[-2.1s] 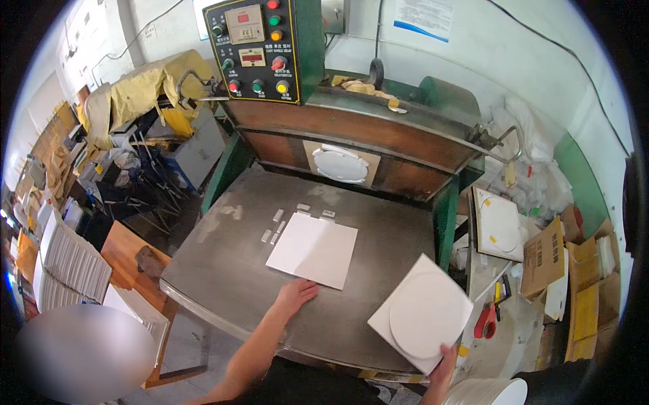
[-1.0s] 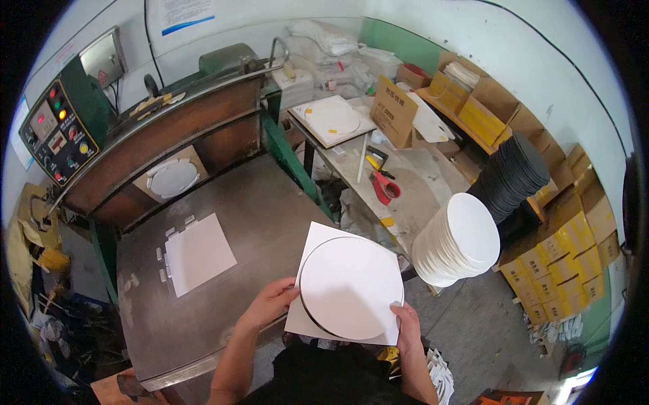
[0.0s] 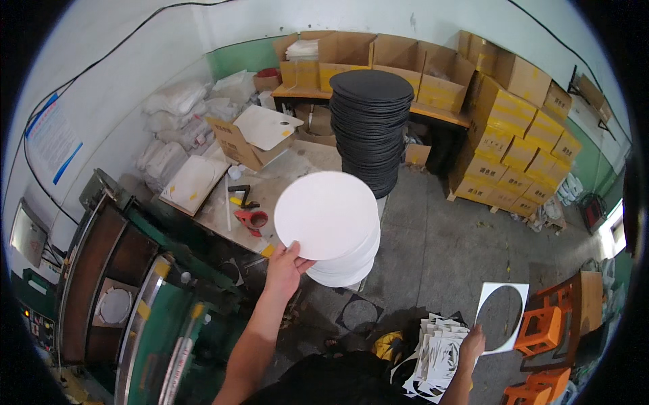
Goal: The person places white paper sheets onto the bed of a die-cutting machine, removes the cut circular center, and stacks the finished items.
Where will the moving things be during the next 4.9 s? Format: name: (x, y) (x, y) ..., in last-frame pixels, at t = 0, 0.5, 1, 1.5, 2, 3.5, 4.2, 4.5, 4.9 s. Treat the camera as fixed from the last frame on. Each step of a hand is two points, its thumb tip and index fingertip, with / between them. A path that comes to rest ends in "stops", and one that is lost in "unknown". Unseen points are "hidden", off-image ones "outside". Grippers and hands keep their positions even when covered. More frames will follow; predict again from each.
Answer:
white paper sheet: (145, 351) (145, 351) (145, 351) (145, 351) (145, 351) (217, 312) (237, 329) (249, 291) (316, 216)
white paper offcut with round hole: hidden hidden hidden hidden hidden hidden hidden (361, 332) (492, 333)
left hand: (296, 241)/(299, 236) (256, 267)/(257, 263) outside unknown
right hand: (473, 328)/(474, 330) (373, 350)/(373, 349) (332, 330)/(336, 331) (266, 384)/(268, 382) (149, 359)/(151, 362) (243, 308)/(240, 298) (285, 339)/(283, 330) (392, 334)/(390, 335) (470, 342)/(471, 343)

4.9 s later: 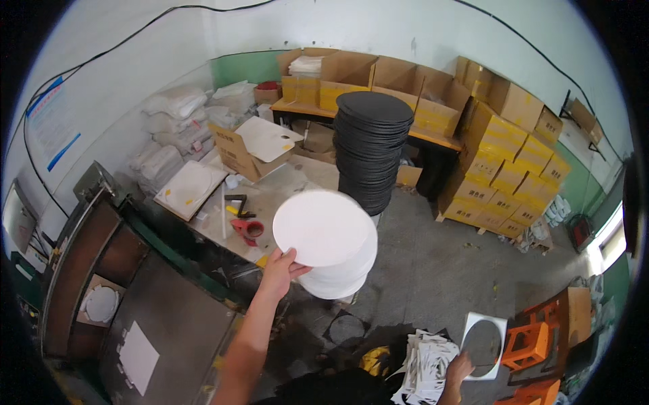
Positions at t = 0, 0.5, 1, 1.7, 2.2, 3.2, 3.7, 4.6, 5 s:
white paper sheet: (321, 228) (336, 225) stops
white paper sheet: (139, 356) hidden hidden hidden hidden (133, 346) (205, 301) (253, 345) (266, 347)
white paper sheet: hidden hidden hidden hidden hidden (162, 390) (138, 351) stops
left hand: (294, 248)/(297, 242) (293, 251)/(296, 255) outside unknown
right hand: (461, 355)/(462, 356) (375, 361)/(374, 362) (341, 335)/(343, 336) (280, 377)/(283, 376) (250, 395)/(252, 392) (141, 329)/(143, 330) (228, 294)/(227, 288) (278, 357)/(276, 352) (306, 353)/(301, 351)

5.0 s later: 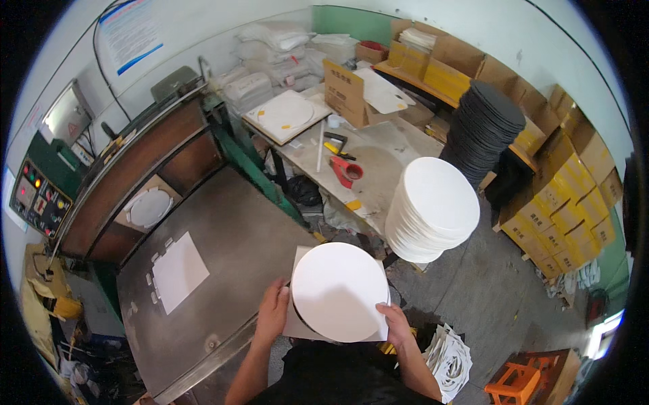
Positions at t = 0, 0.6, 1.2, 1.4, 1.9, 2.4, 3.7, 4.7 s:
white paper sheet: (340, 292) (405, 189) (436, 191) stops
white paper sheet: (180, 271) (180, 271) hidden hidden hidden hidden (166, 250) (274, 284)
white paper sheet: hidden hidden hidden hidden outside outside (187, 315) (171, 275)
left hand: (283, 289)/(282, 284) (368, 213)/(370, 200) (421, 208)/(415, 208) (333, 251)/(328, 244) outside outside (210, 343)/(212, 334) (174, 302)/(178, 303)
right hand: (378, 307)/(372, 304) (488, 326)/(486, 326) (418, 358)/(420, 358) (396, 323)/(395, 324) (350, 306)/(354, 309) (291, 344)/(295, 341) (194, 232)/(192, 235) (319, 295)/(317, 282)

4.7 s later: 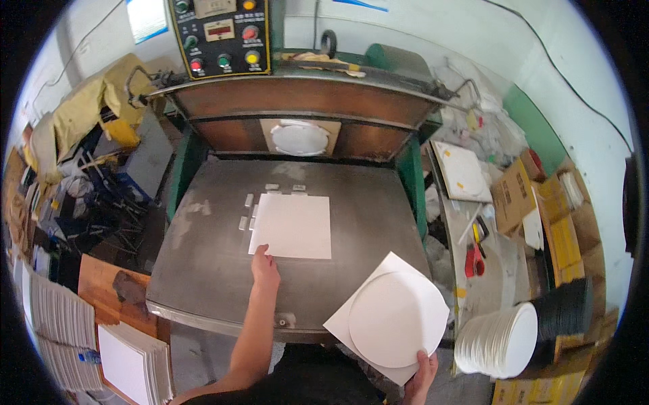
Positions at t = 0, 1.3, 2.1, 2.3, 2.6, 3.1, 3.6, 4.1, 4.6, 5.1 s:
white paper sheet: (393, 319) (515, 336) stops
white paper sheet: (292, 226) (409, 307) hidden hidden hidden hidden hidden (290, 222) (344, 197) (422, 287)
white paper sheet: hidden hidden (126, 371) (126, 371) (128, 368) (147, 404) (145, 341) (266, 346) (291, 249) (298, 224)
left hand: (265, 245)/(266, 247) (513, 331)/(510, 327) (268, 379)/(264, 374) (182, 401)/(184, 400) (153, 401)/(155, 401) outside (144, 382)/(138, 360) (243, 377)/(239, 364) (294, 271)/(296, 265) (324, 245)/(311, 231)
right hand: (420, 353)/(422, 341) outside (412, 377)/(410, 380) (394, 359)/(394, 361) (328, 353)/(328, 351) (339, 361)/(341, 361) (317, 350)/(306, 339) (324, 222)/(325, 224) (381, 219)/(374, 213) (447, 314)/(444, 307)

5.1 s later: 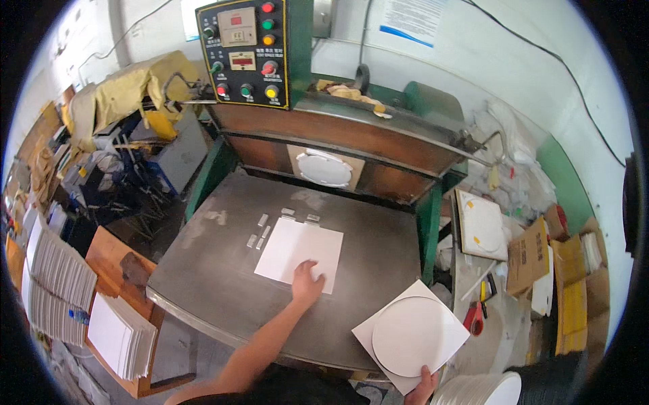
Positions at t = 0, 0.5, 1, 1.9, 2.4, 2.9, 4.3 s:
white paper sheet: (411, 336) (399, 377) (383, 399) (506, 404) outside stops
white paper sheet: hidden hidden hidden hidden hidden (111, 339) (204, 353)
left hand: (322, 277)/(313, 262) (342, 277)/(340, 263) (360, 367)/(365, 368) (489, 403)/(493, 394) outside/(486, 400) (196, 363)/(199, 361) (171, 381)/(171, 367)
right hand: (427, 368)/(426, 361) outside outside outside outside outside (346, 259)/(350, 259)

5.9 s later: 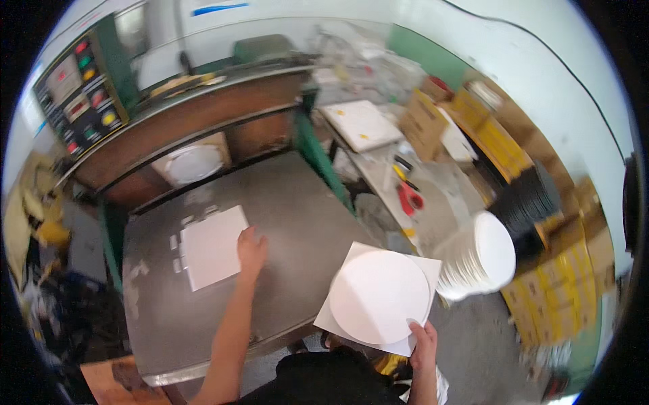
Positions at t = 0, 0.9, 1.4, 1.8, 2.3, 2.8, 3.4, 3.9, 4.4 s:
white paper sheet: (379, 297) (501, 239) (495, 248) (495, 248) (495, 248) (495, 248) (495, 248) (495, 248) hidden
white paper sheet: (215, 247) (328, 289) (328, 289) hidden hidden hidden hidden (215, 247) (227, 209)
white paper sheet: outside outside outside outside outside outside (191, 394) (254, 365) (230, 281)
left hand: (266, 237)/(258, 229) (479, 246)/(476, 241) (470, 248)/(461, 245) (266, 377)/(259, 373) outside outside outside (250, 401)/(239, 389) (243, 309)/(242, 299)
right hand: (414, 323)/(411, 314) (472, 385)/(473, 385) (413, 361)/(413, 362) (408, 327)/(406, 328) (347, 323)/(345, 323) (364, 328)/(364, 328) (310, 341)/(301, 335) (247, 228)/(248, 229) (271, 205)/(264, 206)

